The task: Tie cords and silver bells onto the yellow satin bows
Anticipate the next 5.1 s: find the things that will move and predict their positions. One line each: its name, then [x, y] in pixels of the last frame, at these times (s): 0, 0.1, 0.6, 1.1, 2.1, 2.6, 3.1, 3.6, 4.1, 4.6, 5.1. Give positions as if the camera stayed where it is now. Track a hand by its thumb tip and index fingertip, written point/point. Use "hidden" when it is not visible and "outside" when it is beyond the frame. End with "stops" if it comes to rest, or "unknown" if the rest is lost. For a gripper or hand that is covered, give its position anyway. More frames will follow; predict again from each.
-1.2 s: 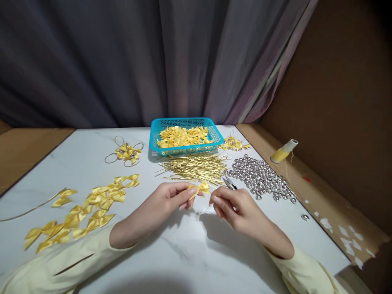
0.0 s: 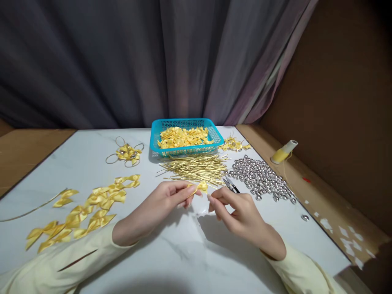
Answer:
yellow satin bow: [198, 189] [198, 189] [200, 189] [199, 188] [200, 195] [202, 199] [200, 196] [206, 203] [208, 222] [204, 207] [205, 209]
needle with yellow thread: [207, 194] [207, 194] [205, 196] [204, 197] [203, 200] [204, 203] [205, 201] [215, 194] hidden hidden hidden
left hand: [197, 186]/[195, 205] [197, 186]/[194, 204] [197, 186]/[194, 205] [194, 193]/[192, 208] [191, 204]/[202, 205] [189, 210]/[205, 210] [189, 206]/[205, 205] [196, 205]/[205, 211] [207, 215]/[202, 228] [207, 224]/[207, 205] [203, 208]/[209, 218]
right hand: [214, 202]/[212, 210] [213, 202]/[212, 209] [213, 206]/[209, 212] [211, 208]/[206, 214] [212, 211]/[205, 216] [210, 212]/[205, 218] [211, 206]/[207, 213] [224, 191]/[221, 196] [203, 218]/[214, 230] [204, 192]/[210, 212] [207, 193]/[217, 211]

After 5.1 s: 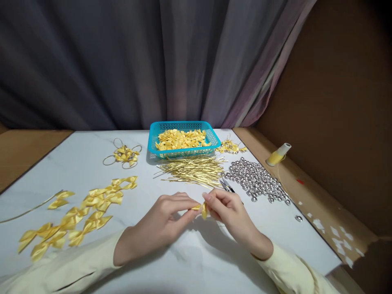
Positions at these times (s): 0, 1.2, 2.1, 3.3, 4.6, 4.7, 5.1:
yellow satin bow: [202, 210] [204, 239] [202, 221] [200, 221] [207, 236] stops
needle with yellow thread: hidden [257, 159] [261, 160] [261, 159] [261, 195] [259, 197] hidden
left hand: [200, 209]/[205, 219] [208, 232]/[205, 257] [204, 215]/[199, 237] [201, 216]/[193, 236] [206, 233]/[201, 248] stops
right hand: [204, 194]/[212, 212] [257, 157]/[266, 162] [266, 158]/[267, 160] [260, 156]/[265, 160] [269, 199]/[265, 204] [267, 199]/[263, 204] [252, 194]/[247, 200]

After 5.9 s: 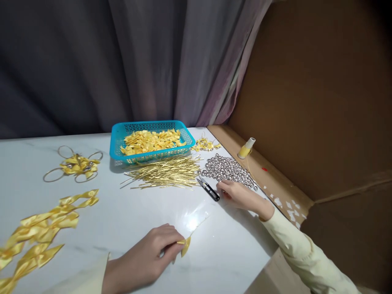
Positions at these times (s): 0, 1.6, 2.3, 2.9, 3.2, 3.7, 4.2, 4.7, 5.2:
yellow satin bow: [184, 244] [155, 200] [133, 188] [132, 183] [131, 177] [133, 188] [154, 191] [158, 192] [158, 195]
needle with yellow thread: hidden hidden hidden hidden hidden hidden [165, 104] [199, 97] [206, 97]
silver bell: [219, 190] hidden hidden hidden hidden hidden [124, 237] [138, 221] [148, 210]
left hand: [182, 242]/[182, 258] [150, 205]/[159, 206] [124, 189]/[142, 197] [128, 183]/[139, 201] [124, 178]/[140, 178] [130, 190]/[131, 219] [153, 190]/[148, 208] [157, 189]/[146, 208] [156, 189]/[162, 207]

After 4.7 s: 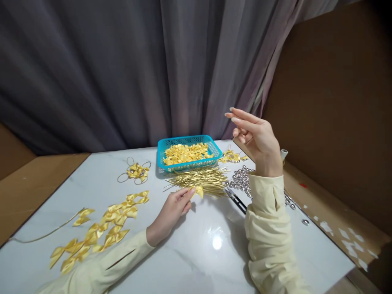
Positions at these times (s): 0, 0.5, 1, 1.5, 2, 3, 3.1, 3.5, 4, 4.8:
yellow satin bow: [197, 191] [198, 194] [200, 196] [204, 200] [213, 214] [213, 215] [214, 215] [216, 219] [212, 215] [219, 230]
needle with yellow thread: [233, 115] [239, 114] [241, 107] [255, 101] [247, 102] [252, 100] [252, 100] [250, 102] stops
silver bell: [186, 211] [191, 205] [198, 202] [206, 207] [214, 223] [205, 222] [207, 223] [209, 225] [203, 221] [209, 231]
left hand: [197, 189]/[189, 203] [196, 189]/[200, 204] [200, 193]/[202, 204] [205, 198]/[209, 207] [214, 210]/[216, 223] [213, 210]/[213, 224] [213, 210]/[215, 224] [214, 211]/[218, 229] [211, 211]/[210, 225] [218, 224]/[219, 232]
right hand: [234, 122]/[231, 111] [239, 121]/[236, 109] [243, 119]/[241, 103] [256, 112]/[255, 94] [249, 112]/[246, 95] [254, 109]/[249, 92] [254, 109]/[250, 91] [252, 113]/[249, 96] [257, 114]/[256, 97] [256, 115]/[251, 97]

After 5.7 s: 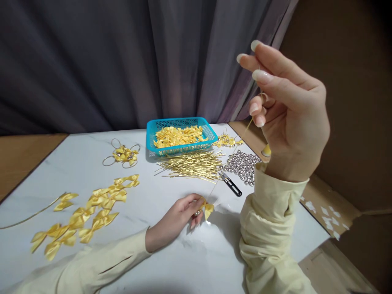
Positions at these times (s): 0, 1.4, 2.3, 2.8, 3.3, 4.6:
yellow satin bow: [206, 207] [205, 216] [206, 218] [209, 217] [208, 214] [201, 203]
needle with yellow thread: [256, 63] [251, 91] [287, 75] [283, 81] [276, 98] [271, 115]
silver bell: [198, 212] [198, 218] [200, 216] [203, 215] [204, 215] [197, 204]
left hand: [206, 199]/[203, 213] [206, 202]/[209, 217] [208, 205]/[214, 212] [209, 206]/[215, 213] [209, 206]/[211, 216] [204, 195]/[204, 205]
right hand: [257, 82]/[255, 50] [249, 98]/[252, 85] [286, 87]/[288, 65] [286, 88]/[283, 72] [275, 104]/[275, 92] [272, 111]/[276, 107]

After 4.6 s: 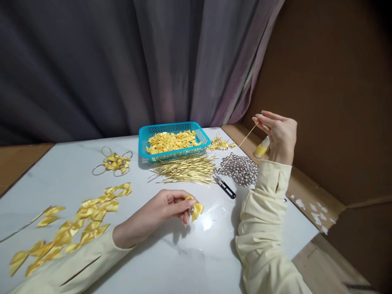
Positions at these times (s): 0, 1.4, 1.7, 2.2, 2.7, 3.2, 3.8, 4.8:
yellow satin bow: [195, 208] [187, 215] [187, 219] [188, 216] [191, 216] [191, 214] [194, 213] [198, 207]
needle with yellow thread: [258, 120] [196, 210] [195, 210] [193, 214] [195, 214] [195, 211] [201, 199] [197, 199]
silver bell: [191, 210] [183, 216] [184, 220] [186, 217] [187, 217] [188, 218] [195, 214] [196, 206]
left hand: [198, 200]/[199, 210] [189, 211]/[188, 211] [191, 215]/[189, 215] [192, 212]/[191, 213] [195, 222]/[192, 218] [193, 215]/[193, 217] [196, 208]/[195, 216] [197, 202]/[201, 205]
right hand: [259, 117]/[262, 113] [198, 214]/[203, 218] [196, 212]/[203, 216] [193, 219]/[196, 221] [195, 217]/[202, 225] [195, 215]/[199, 220] [201, 200]/[204, 207] [199, 195]/[196, 203]

